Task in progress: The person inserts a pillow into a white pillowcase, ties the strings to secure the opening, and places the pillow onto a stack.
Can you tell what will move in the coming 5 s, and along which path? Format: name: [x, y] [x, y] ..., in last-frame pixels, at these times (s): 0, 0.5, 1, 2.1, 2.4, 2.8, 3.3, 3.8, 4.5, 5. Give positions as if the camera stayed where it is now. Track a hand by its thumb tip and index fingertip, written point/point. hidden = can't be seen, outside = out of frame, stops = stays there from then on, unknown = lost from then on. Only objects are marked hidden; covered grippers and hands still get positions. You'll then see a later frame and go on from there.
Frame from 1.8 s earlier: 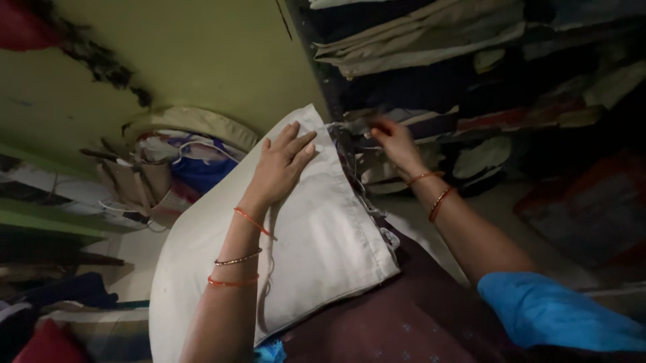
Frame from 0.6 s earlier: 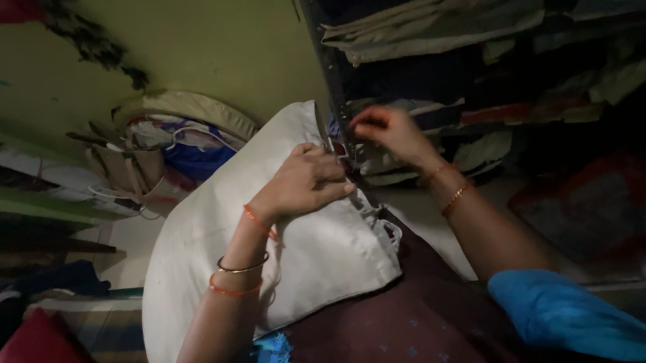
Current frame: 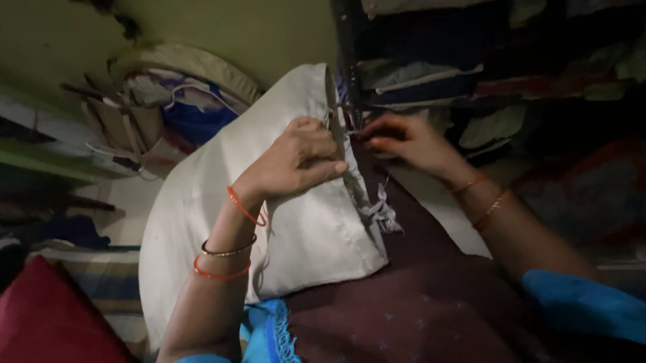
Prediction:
pillow in white pillowcase with tie strings: [257, 202] [261, 209] [266, 213] [269, 206] [269, 213] [272, 211] [269, 212] [276, 209] [282, 211] [282, 211]
left hand: [344, 173]/[333, 170] [375, 221]/[368, 214] [388, 213]/[375, 214] [397, 193]/[403, 191] [363, 226]/[358, 227] [402, 188]/[404, 187] [416, 177]/[413, 168] [414, 147]/[411, 141] [394, 138]/[397, 133] [401, 123]/[396, 124]
right hand: [371, 148]/[362, 140] [404, 237]/[405, 225] [463, 115]/[459, 125] [472, 95]/[460, 87] [489, 87]/[487, 80] [486, 74]/[479, 68] [545, 58]/[546, 42] [428, 155]/[418, 126] [449, 144]/[445, 135] [444, 116]/[447, 108]

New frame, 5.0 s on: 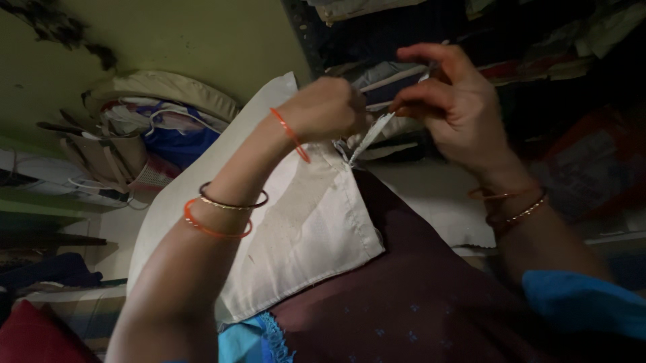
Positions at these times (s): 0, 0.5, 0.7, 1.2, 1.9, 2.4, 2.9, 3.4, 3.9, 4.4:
pillow in white pillowcase with tie strings: [252, 222] [254, 217] [254, 218] [255, 218] [257, 218] [256, 217] [259, 222] [266, 216] [266, 212] [265, 217]
left hand: [362, 121]/[359, 122] [381, 134]/[369, 149] [383, 136]/[375, 141] [378, 136]/[372, 136] [382, 149]/[366, 148] [304, 162]/[290, 169] [359, 153]/[355, 168] [353, 156]/[346, 177] [351, 167]/[348, 188] [355, 165]/[346, 189]
right hand: [398, 109]/[398, 100] [387, 126]/[388, 119] [379, 143]/[377, 137] [391, 168]/[368, 156] [388, 182]/[379, 180] [370, 188]/[368, 188] [398, 150]/[381, 152] [381, 138]/[368, 153] [375, 142]/[374, 160] [369, 154]/[366, 162]

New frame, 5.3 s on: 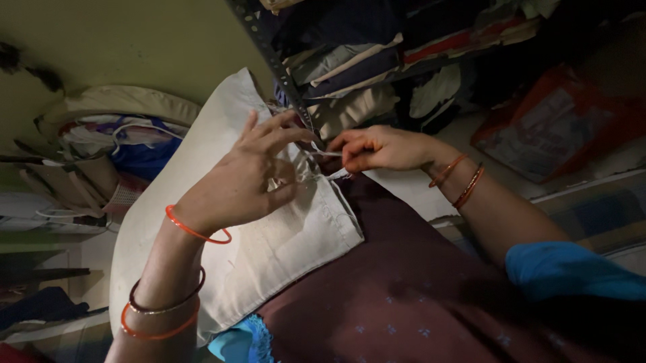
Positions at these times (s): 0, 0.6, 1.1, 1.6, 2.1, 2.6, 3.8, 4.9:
left hand: [296, 189]/[288, 193] [235, 188]/[220, 209] [295, 186]/[299, 172] [294, 182]/[291, 176] [313, 175]/[319, 165] [320, 176]/[323, 162] [322, 165]/[308, 169] [326, 165]/[320, 162]
right hand: [347, 170]/[349, 174] [346, 169]/[354, 176] [345, 166]/[339, 172] [343, 142]/[327, 153] [334, 149]/[326, 151] [332, 168]/[319, 156] [328, 178]/[331, 156] [337, 173]/[330, 166]

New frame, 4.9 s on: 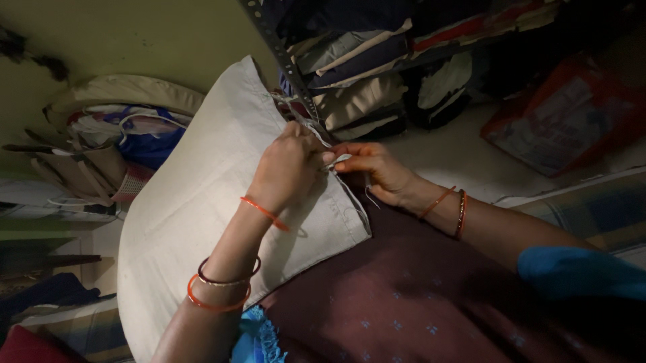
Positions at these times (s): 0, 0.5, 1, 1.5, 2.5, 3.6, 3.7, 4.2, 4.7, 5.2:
left hand: [328, 156]/[322, 154] [330, 149]/[327, 164] [322, 155]/[323, 167] [319, 164]/[326, 163] [316, 156]/[319, 150] [314, 148]/[313, 144] [314, 148]/[309, 149] [316, 155]/[311, 151] [265, 94]/[272, 89] [278, 100]/[277, 86]
right hand: [339, 165]/[333, 158] [337, 174]/[338, 150] [342, 166]/[340, 156] [341, 165]/[340, 159] [342, 170]/[345, 164] [334, 189]/[337, 183] [335, 191]/[336, 185] [342, 181]/[337, 176] [311, 126]/[310, 110] [311, 76]/[311, 91]

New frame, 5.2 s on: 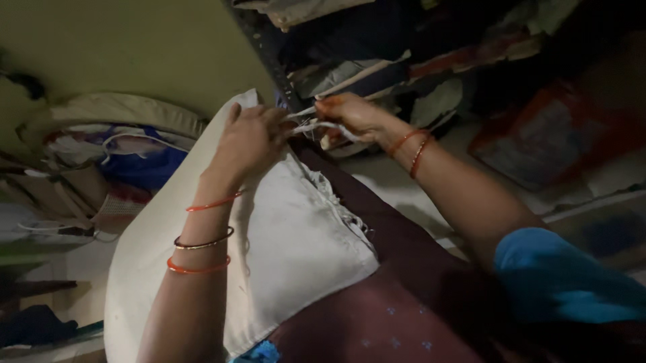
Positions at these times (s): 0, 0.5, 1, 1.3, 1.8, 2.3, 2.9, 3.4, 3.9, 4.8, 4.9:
pillow in white pillowcase with tie strings: [232, 247] [222, 239] [219, 241] [216, 246] [211, 259] [209, 261] [210, 257] [209, 254] [227, 235] [215, 243] [215, 242]
left hand: [287, 133]/[285, 119] [221, 85]/[232, 89] [214, 90]/[226, 90] [186, 104]/[191, 107] [165, 139]/[170, 145] [167, 129]/[168, 133] [220, 68]/[227, 84] [245, 78]/[253, 92] [293, 127]/[291, 127] [270, 122]/[273, 116] [270, 120]/[270, 115]
right hand: [317, 106]/[316, 120] [326, 102]/[325, 99] [281, 112]/[280, 106] [269, 116]/[263, 102] [262, 86]/[263, 99] [271, 93]/[272, 87] [234, 172]/[221, 163] [258, 181]/[250, 174] [304, 135]/[298, 118] [261, 126]/[257, 102] [269, 124]/[265, 99]

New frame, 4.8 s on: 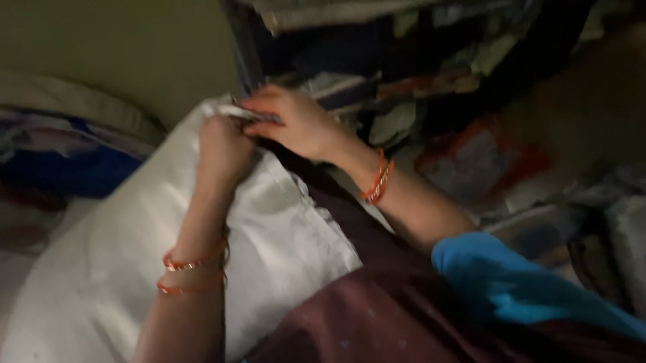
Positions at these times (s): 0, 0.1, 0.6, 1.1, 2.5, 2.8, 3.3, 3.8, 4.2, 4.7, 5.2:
pillow in white pillowcase with tie strings: [187, 257] [187, 256] [192, 245] [190, 249] [190, 259] [181, 277] [188, 275] [192, 268] [195, 269] [201, 263] [199, 262]
left hand: [254, 127]/[257, 121] [255, 124]/[254, 120] [224, 115]/[223, 116] [233, 108]/[219, 98] [230, 98]/[220, 110] [231, 89]/[221, 92] [254, 96]/[245, 91] [270, 116]/[258, 107] [252, 111]/[255, 111] [248, 100]/[248, 96] [244, 81]/[259, 85]
right hand: [252, 130]/[246, 104] [259, 128]/[254, 102] [276, 99]/[269, 88] [255, 129]/[244, 116] [241, 75]/[238, 52] [239, 90]/[232, 70] [262, 109]/[250, 88] [278, 135]/[268, 126] [269, 126]/[264, 118] [274, 113]/[267, 100] [296, 103]/[292, 104]

